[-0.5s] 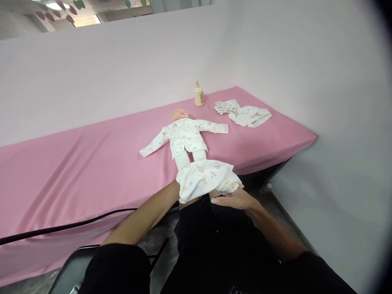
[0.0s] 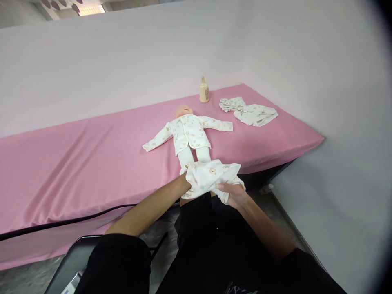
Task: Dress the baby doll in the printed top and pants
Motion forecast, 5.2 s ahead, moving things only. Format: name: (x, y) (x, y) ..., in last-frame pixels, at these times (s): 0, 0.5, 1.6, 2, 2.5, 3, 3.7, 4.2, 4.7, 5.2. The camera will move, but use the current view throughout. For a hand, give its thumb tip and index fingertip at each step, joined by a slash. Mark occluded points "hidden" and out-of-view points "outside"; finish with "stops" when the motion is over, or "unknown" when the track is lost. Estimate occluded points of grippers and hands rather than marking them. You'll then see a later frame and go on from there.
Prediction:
white printed baby pants: (211, 178) (210, 178) (203, 192) (205, 192) (208, 206) (208, 200) (208, 186) (208, 186) (202, 189) (199, 183)
right hand: (215, 185)/(209, 165) (218, 173)/(218, 164) (202, 190)/(198, 193) (208, 193)/(201, 199) (194, 222)/(188, 214) (219, 181)/(215, 180) (216, 163)/(211, 162) (216, 165)/(213, 162) (213, 167)/(209, 165) (212, 169)/(206, 166)

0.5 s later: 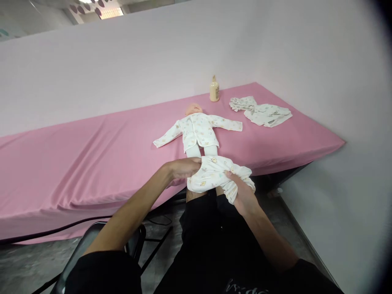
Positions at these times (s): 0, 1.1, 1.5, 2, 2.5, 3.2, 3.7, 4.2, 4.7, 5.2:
white printed baby pants: (218, 176) (210, 189) (212, 189) (214, 202) (214, 197) (216, 183) (215, 184) (209, 186) (206, 180) (209, 180)
right hand: (226, 171)/(226, 162) (210, 187)/(205, 189) (215, 190)/(207, 195) (200, 217)/(194, 208) (227, 179)/(223, 178) (224, 161)/(220, 160) (224, 163)/(222, 161) (221, 165)/(217, 163) (220, 167)/(214, 164) (219, 163)/(212, 160)

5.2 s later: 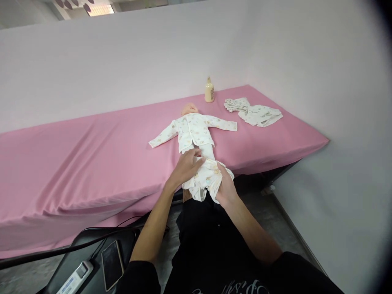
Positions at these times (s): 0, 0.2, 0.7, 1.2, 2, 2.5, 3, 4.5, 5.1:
white printed baby pants: (206, 179) (210, 175) (210, 172) (212, 174) (209, 176) (209, 174) (202, 177) (203, 175) (199, 167)
left hand: (203, 159)/(202, 153) (217, 181)/(213, 158) (212, 184)/(208, 160) (208, 178)/(210, 162) (206, 170)/(209, 162) (203, 173)/(209, 160) (184, 178)/(186, 175) (189, 175)/(188, 170) (182, 160)/(183, 159)
right hand: (216, 162)/(208, 159) (216, 158)/(207, 159) (215, 158)/(205, 161) (212, 172)/(207, 162) (220, 172)/(222, 169) (216, 172)/(218, 162) (225, 170)/(216, 160) (213, 156)/(215, 157) (210, 146)/(209, 144)

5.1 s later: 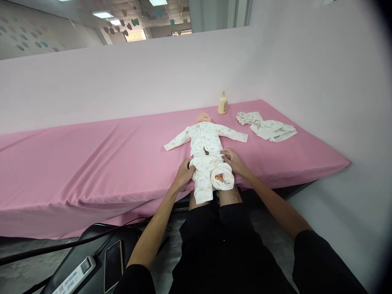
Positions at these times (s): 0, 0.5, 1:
left hand: (194, 167)/(195, 166) (192, 154)/(189, 151) (187, 135)/(187, 140)
right hand: (222, 156)/(221, 153) (224, 154)/(223, 150) (221, 129)/(224, 135)

